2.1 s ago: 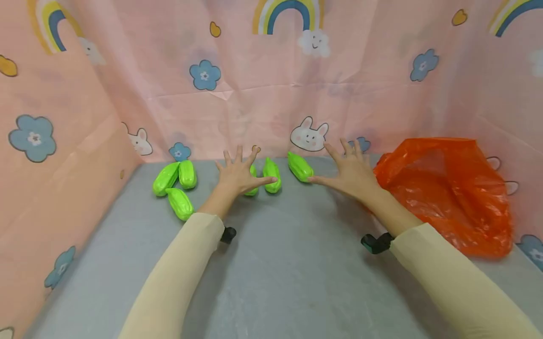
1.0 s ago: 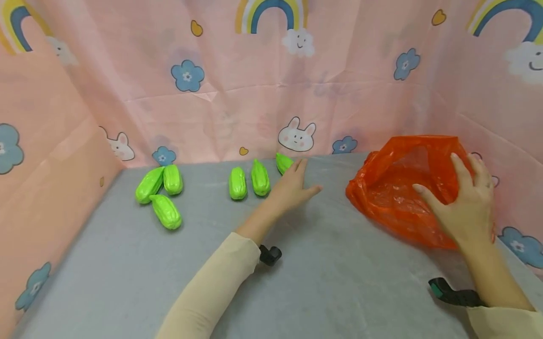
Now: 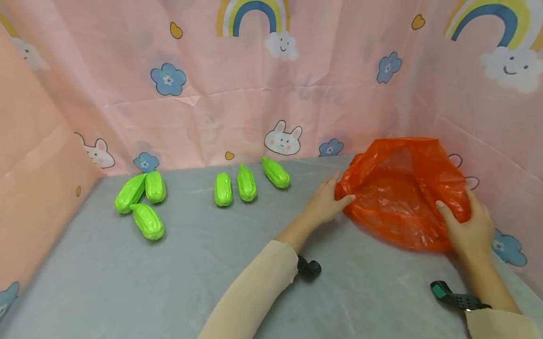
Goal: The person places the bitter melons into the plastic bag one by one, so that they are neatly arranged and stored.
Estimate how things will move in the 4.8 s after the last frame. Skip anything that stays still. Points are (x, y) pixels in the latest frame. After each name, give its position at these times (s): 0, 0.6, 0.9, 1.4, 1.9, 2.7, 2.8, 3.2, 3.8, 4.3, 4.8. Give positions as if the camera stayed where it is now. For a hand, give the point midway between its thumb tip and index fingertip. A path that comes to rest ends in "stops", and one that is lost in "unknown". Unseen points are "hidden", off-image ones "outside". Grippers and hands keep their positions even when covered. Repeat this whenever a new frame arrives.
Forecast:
red plastic bag: (406, 193) (385, 188) (374, 187) (363, 187) stops
left hand: (354, 182) (336, 178) (325, 175) (309, 174) (294, 161) (284, 160) (283, 160) (284, 163) (287, 165) (288, 167) (283, 166)
right hand: (460, 195) (435, 195) (426, 194) (412, 195) stops

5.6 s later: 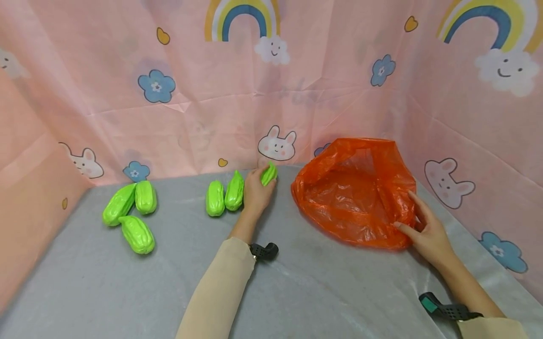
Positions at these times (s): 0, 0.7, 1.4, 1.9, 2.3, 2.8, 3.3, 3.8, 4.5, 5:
green bitter melon: (268, 176) (279, 166) (299, 164) (318, 169) (336, 174) (356, 186) (364, 196) (370, 203) stops
left hand: (280, 172) (290, 163) (310, 162) (331, 167) (348, 173) (366, 185) (374, 195) (380, 201) (382, 206) (377, 200)

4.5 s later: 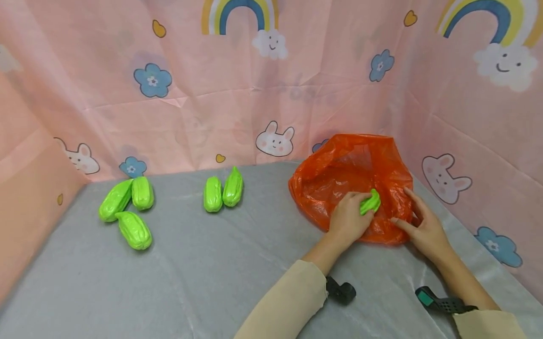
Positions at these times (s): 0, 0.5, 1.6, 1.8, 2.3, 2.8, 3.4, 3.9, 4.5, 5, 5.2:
green bitter melon: (369, 202) (365, 202) (353, 202) stops
green bitter melon: (232, 187) (232, 187) (232, 187) (232, 187) (232, 187) (232, 187) (236, 183) (246, 182) (249, 188) (247, 186) (246, 183)
left hand: (379, 202) (375, 196) (298, 163) (286, 161) (266, 162) (255, 168) (251, 178) (262, 175) (264, 177) (257, 176) (262, 178)

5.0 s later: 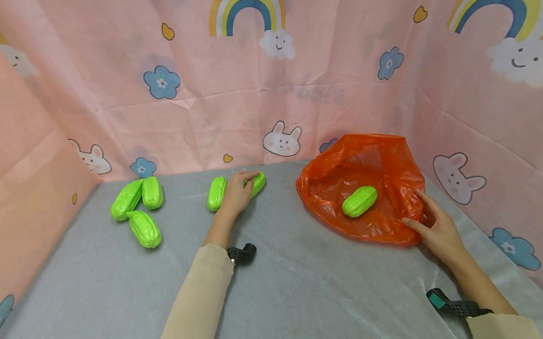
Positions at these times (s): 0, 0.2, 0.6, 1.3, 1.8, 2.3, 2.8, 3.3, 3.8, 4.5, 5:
green bitter melon: (254, 186) (253, 183) (253, 181) (279, 168) (307, 173) (330, 179) (341, 182) (354, 188) (355, 190) (357, 194) (356, 195)
left hand: (264, 176) (269, 178) (269, 176) (293, 162) (321, 167) (344, 174) (356, 178) (368, 183) (369, 184) (371, 189) (369, 189)

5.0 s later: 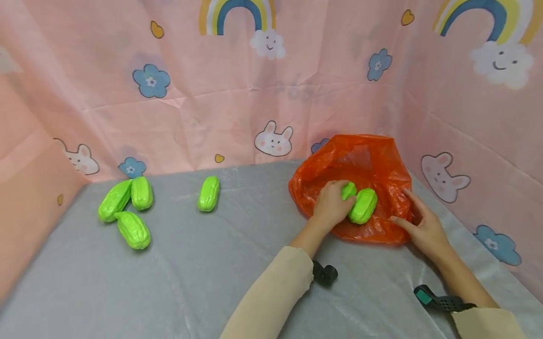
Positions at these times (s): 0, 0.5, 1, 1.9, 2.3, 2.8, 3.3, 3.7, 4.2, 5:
green bitter melon: (209, 194) (209, 194) (209, 194) (209, 194) (209, 194) (209, 190) (209, 186) (210, 187) (212, 186) (232, 175)
left hand: (359, 188) (349, 176) (324, 167) (266, 168) (253, 168) (234, 170) (225, 174) (224, 180) (225, 177) (246, 167)

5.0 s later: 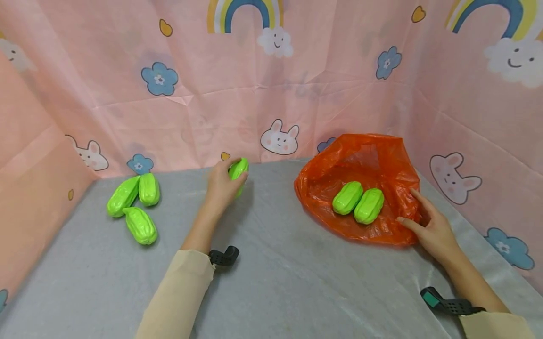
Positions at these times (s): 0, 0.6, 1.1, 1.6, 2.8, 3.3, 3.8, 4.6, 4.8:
green bitter melon: (238, 173) (268, 169) (294, 166) (316, 169) (331, 180) (330, 185) (330, 185) (323, 191) (323, 191)
left hand: (252, 165) (283, 162) (309, 162) (330, 165) (344, 178) (343, 184) (345, 183) (262, 174) (230, 173)

